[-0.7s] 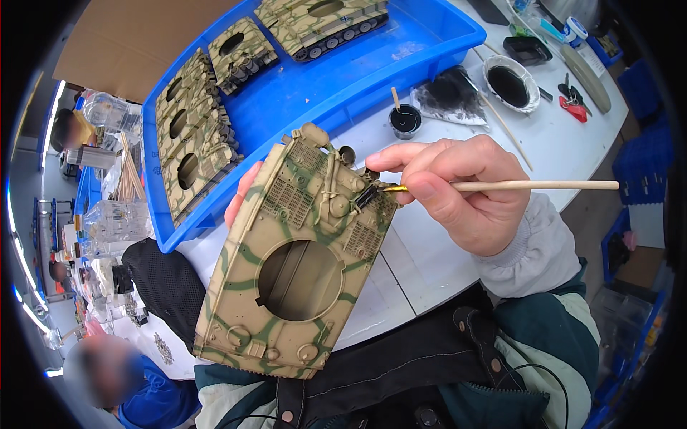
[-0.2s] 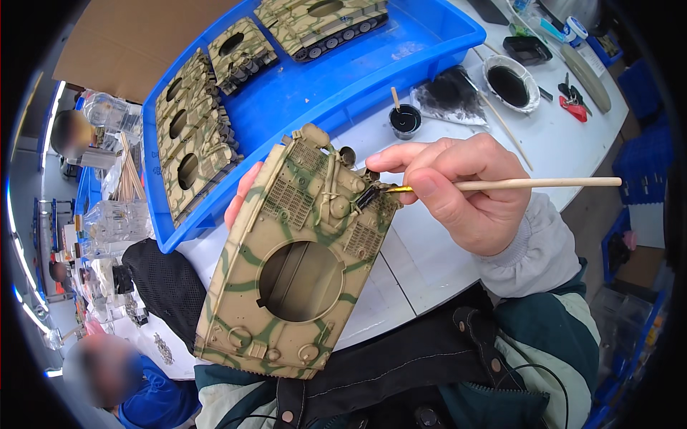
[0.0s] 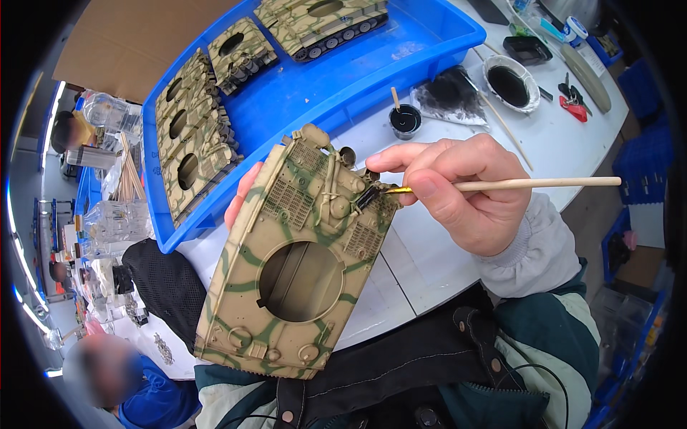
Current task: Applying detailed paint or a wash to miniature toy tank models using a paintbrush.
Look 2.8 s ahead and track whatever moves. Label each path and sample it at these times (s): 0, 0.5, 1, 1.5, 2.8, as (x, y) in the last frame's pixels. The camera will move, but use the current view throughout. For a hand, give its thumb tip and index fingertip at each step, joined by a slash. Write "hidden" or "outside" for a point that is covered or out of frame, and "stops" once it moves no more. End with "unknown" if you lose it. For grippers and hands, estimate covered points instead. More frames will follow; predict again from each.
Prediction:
wooden-handled paintbrush: (498, 184) (495, 174) (504, 100) (486, 80) (461, 77)
right hand: (417, 187)/(430, 182) (420, 175)/(432, 172) (455, 85)/(450, 92) (432, 82)/(438, 88) (411, 101)/(426, 113)

